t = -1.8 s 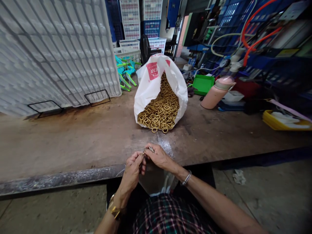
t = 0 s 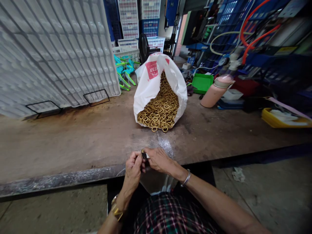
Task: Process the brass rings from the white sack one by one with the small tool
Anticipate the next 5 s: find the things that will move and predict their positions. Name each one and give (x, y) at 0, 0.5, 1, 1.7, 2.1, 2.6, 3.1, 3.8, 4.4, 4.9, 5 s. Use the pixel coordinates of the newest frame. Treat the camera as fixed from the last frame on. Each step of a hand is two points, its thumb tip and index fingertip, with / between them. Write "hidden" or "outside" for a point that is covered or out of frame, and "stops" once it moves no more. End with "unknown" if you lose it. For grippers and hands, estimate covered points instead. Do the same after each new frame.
small trimming knife: (146, 156) (145, 155) (154, 132) (151, 148) (151, 145) (149, 146) (150, 146) (145, 153) (155, 140) (154, 139) (153, 143)
brass ring: hidden hidden hidden (144, 149) (143, 149) (143, 150) (141, 149) (140, 152) (133, 167) hidden hidden
left hand: (143, 154)/(143, 158) (142, 154)/(142, 159) (139, 154)/(140, 157) (140, 149)/(139, 148) (141, 150)/(141, 153) (142, 151)/(143, 156) (139, 151)/(139, 155) (140, 154)/(141, 159) (134, 153)/(136, 151) (140, 149)/(140, 152) (141, 148)/(140, 147)
right hand: (149, 157)/(145, 155) (149, 156)/(146, 154) (156, 133)/(154, 127) (145, 147)/(145, 152) (144, 145)/(146, 155) (143, 147)/(147, 154) (144, 146)/(142, 151) (149, 153)/(145, 150) (153, 140)/(154, 137) (156, 141)/(154, 139) (154, 145)/(151, 142)

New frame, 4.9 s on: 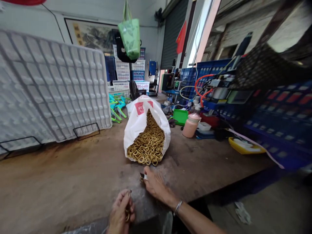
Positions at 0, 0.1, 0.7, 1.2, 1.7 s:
small trimming knife: (144, 176) (143, 181) (142, 188) (141, 188) (139, 194)
brass ring: hidden (139, 184) (134, 193) stops
left hand: (130, 192)/(130, 195) (131, 189)/(130, 188) (134, 193)/(135, 198) (132, 197)/(132, 202) (130, 196)/(129, 202)
right hand: (147, 178)/(144, 175) (144, 183)/(141, 179) (135, 188)/(138, 194) (134, 189)/(135, 197) (138, 195)/(133, 196)

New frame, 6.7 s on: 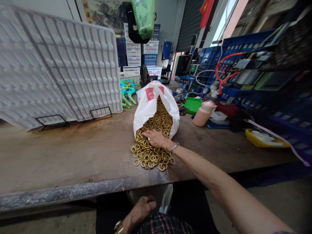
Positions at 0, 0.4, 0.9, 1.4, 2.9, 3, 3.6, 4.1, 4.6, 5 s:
small trimming knife: (147, 138) (165, 139) (178, 162) (170, 173) (155, 180) (155, 180) (154, 179) (149, 190) (148, 191) (148, 194)
brass ring: hidden hidden hidden (160, 172) (146, 183) (146, 183) (145, 185) (144, 186) stops
left hand: (157, 203)/(159, 208) (160, 193)/(162, 192) (155, 168)/(153, 167) (161, 174)/(160, 174) (147, 186)/(149, 192) (146, 185)/(147, 193) (144, 189)/(144, 196) (142, 189)/(143, 195) (142, 190)/(143, 197) (143, 190)/(145, 197)
right hand: (148, 139)/(143, 135) (164, 139)/(159, 135) (175, 163)/(175, 159) (163, 170)/(160, 170) (147, 180)/(146, 184) (146, 180)/(146, 184) (146, 180)/(146, 185) (148, 191)/(146, 194) stops

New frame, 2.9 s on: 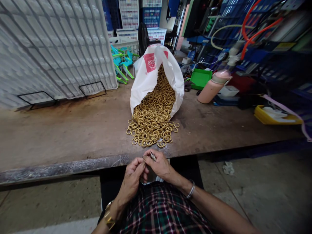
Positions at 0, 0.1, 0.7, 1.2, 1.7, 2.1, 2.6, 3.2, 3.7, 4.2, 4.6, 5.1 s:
small trimming knife: (153, 157) (153, 157) (152, 156) (147, 164) (146, 166) (146, 168) (145, 167) (146, 158) (136, 143) (139, 138) (144, 142) (149, 142)
brass ring: (144, 159) (144, 160) (143, 162) (142, 162) (141, 163) (141, 164) (141, 164) (142, 177) (125, 163) hidden hidden hidden
brass ring: hidden hidden hidden hidden hidden hidden hidden hidden hidden hidden (135, 143) (141, 149)
left hand: (145, 162)/(146, 167) (143, 161)/(145, 168) (142, 165)/(142, 170) (140, 165)/(141, 169) (140, 166)/(141, 171) (141, 166)/(143, 171) (141, 166)/(142, 172) (140, 178)/(142, 185) (125, 160)/(127, 159) (128, 147)/(129, 144) (136, 145)/(136, 141) (140, 149)/(139, 154)
right hand: (145, 157)/(144, 160) (144, 157)/(144, 160) (144, 157)/(144, 161) (146, 166)/(144, 168) (146, 166)/(144, 168) (146, 167)/(143, 168) (145, 166)/(144, 166) (151, 160)/(145, 158) (140, 142)/(138, 140) (142, 139)/(138, 136) (137, 142)/(137, 146) (141, 142)/(143, 149)

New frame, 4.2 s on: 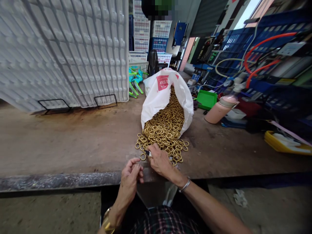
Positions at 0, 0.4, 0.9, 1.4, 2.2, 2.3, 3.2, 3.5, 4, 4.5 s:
small trimming knife: (149, 153) (156, 160) (162, 161) (160, 165) (158, 167) (157, 169) (149, 177) (152, 169) (153, 160) (157, 167)
brass ring: hidden (147, 159) (153, 167) (150, 172) (149, 173) (149, 174) (147, 174) (149, 177) (140, 184) hidden
left hand: (140, 163)/(139, 160) (148, 162)/(147, 157) (153, 167)/(151, 172) (151, 171)/(148, 171) (148, 173)/(149, 179) (148, 174)/(149, 180) (146, 176)/(146, 184) (147, 177)/(149, 186) (143, 174)/(141, 175) (148, 167)/(147, 173)
right hand: (152, 155)/(147, 151) (149, 159)/(149, 163) (154, 160)/(155, 167) (150, 168)/(155, 171) (151, 170)/(152, 173) (151, 170)/(151, 174) (153, 178)/(149, 176) (156, 173)/(151, 168) (156, 161)/(152, 158) (149, 164)/(149, 169)

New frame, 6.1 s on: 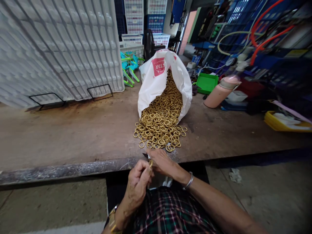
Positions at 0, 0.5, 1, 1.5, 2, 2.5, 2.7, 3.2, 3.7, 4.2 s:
small trimming knife: (147, 157) (140, 147) (140, 149) (150, 152) (152, 152) (152, 153) (150, 155) (150, 154) (150, 158) (148, 155)
brass ring: (151, 165) (131, 171) hidden hidden hidden hidden hidden hidden hidden hidden
brass ring: hidden hidden hidden (142, 155) (143, 156) (144, 157) (143, 157) (143, 158) (141, 158) (143, 163)
left hand: (149, 166)/(149, 173) (134, 162)/(134, 158) (132, 154)/(131, 154) (140, 155)/(140, 160) (143, 157)/(145, 164) (144, 158)/(145, 162) (143, 158)/(144, 163) (142, 159)/(143, 163) (140, 159)/(139, 164) (141, 164)/(142, 169)
right hand: (151, 160)/(147, 157) (144, 148)/(144, 144) (142, 152)/(138, 147) (144, 151)/(145, 157) (145, 153)/(147, 158) (145, 153)/(145, 158) (144, 154)/(144, 159) (144, 153)/(143, 159) (146, 156)/(144, 159) (154, 158)/(149, 154)

